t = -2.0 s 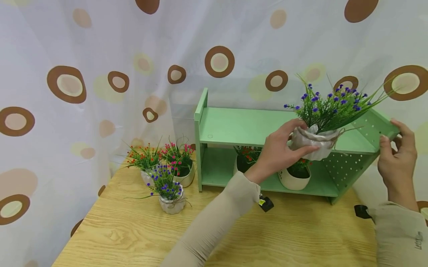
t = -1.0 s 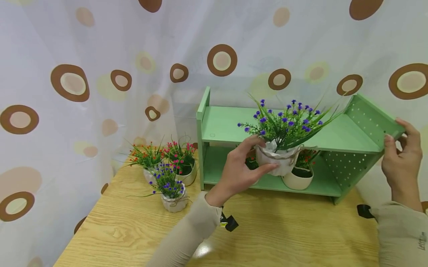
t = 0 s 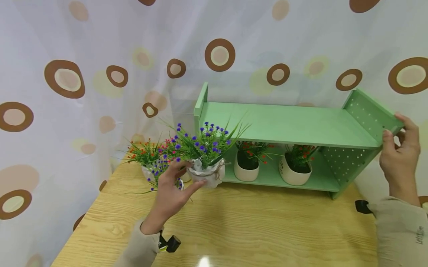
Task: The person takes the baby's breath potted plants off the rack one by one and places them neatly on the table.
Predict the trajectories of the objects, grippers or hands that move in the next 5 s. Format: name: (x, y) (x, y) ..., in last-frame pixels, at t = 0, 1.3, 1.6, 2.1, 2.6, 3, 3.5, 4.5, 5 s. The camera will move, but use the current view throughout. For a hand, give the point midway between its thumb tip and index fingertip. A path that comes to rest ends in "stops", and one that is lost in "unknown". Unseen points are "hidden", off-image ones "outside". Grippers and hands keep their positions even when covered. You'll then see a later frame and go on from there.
white textured pot with purple flowers: (208, 162) (134, 166) (129, 168) (125, 175) (129, 182) (134, 184) (139, 188) stops
left hand: (204, 172) (139, 173) (135, 175) (134, 180) (138, 184) (141, 186) (144, 189) (143, 193) (143, 193)

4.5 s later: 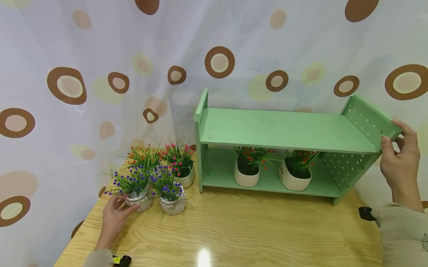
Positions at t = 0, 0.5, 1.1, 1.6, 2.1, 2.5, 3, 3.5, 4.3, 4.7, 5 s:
left hand: (142, 198) (142, 199) (136, 195) (116, 176) (158, 146) (181, 131) (197, 123) (232, 154) (249, 172) (247, 174) (242, 177)

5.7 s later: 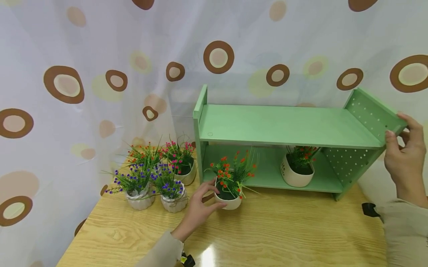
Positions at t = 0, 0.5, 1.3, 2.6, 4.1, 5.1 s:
cream oval pot with orange flowers: (229, 190) (224, 197) (221, 201) stops
left hand: (228, 196) (223, 204) (220, 208) (218, 209) (206, 118) (209, 117)

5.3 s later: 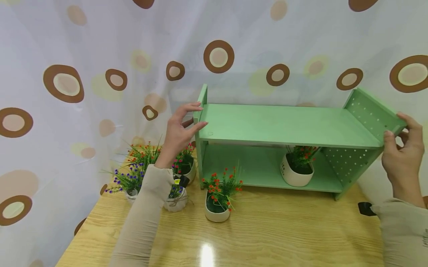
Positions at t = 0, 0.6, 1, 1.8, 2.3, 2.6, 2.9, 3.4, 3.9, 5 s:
cream lettered pot with orange flowers: (298, 166) (298, 166) (298, 166) (298, 167) (297, 167) (297, 169) (296, 174) (286, 183) (277, 192) (264, 205)
right hand: (392, 123) (390, 126) (378, 148) (307, 165) (302, 165) (303, 168) (302, 173) (293, 183) (282, 188) (271, 204)

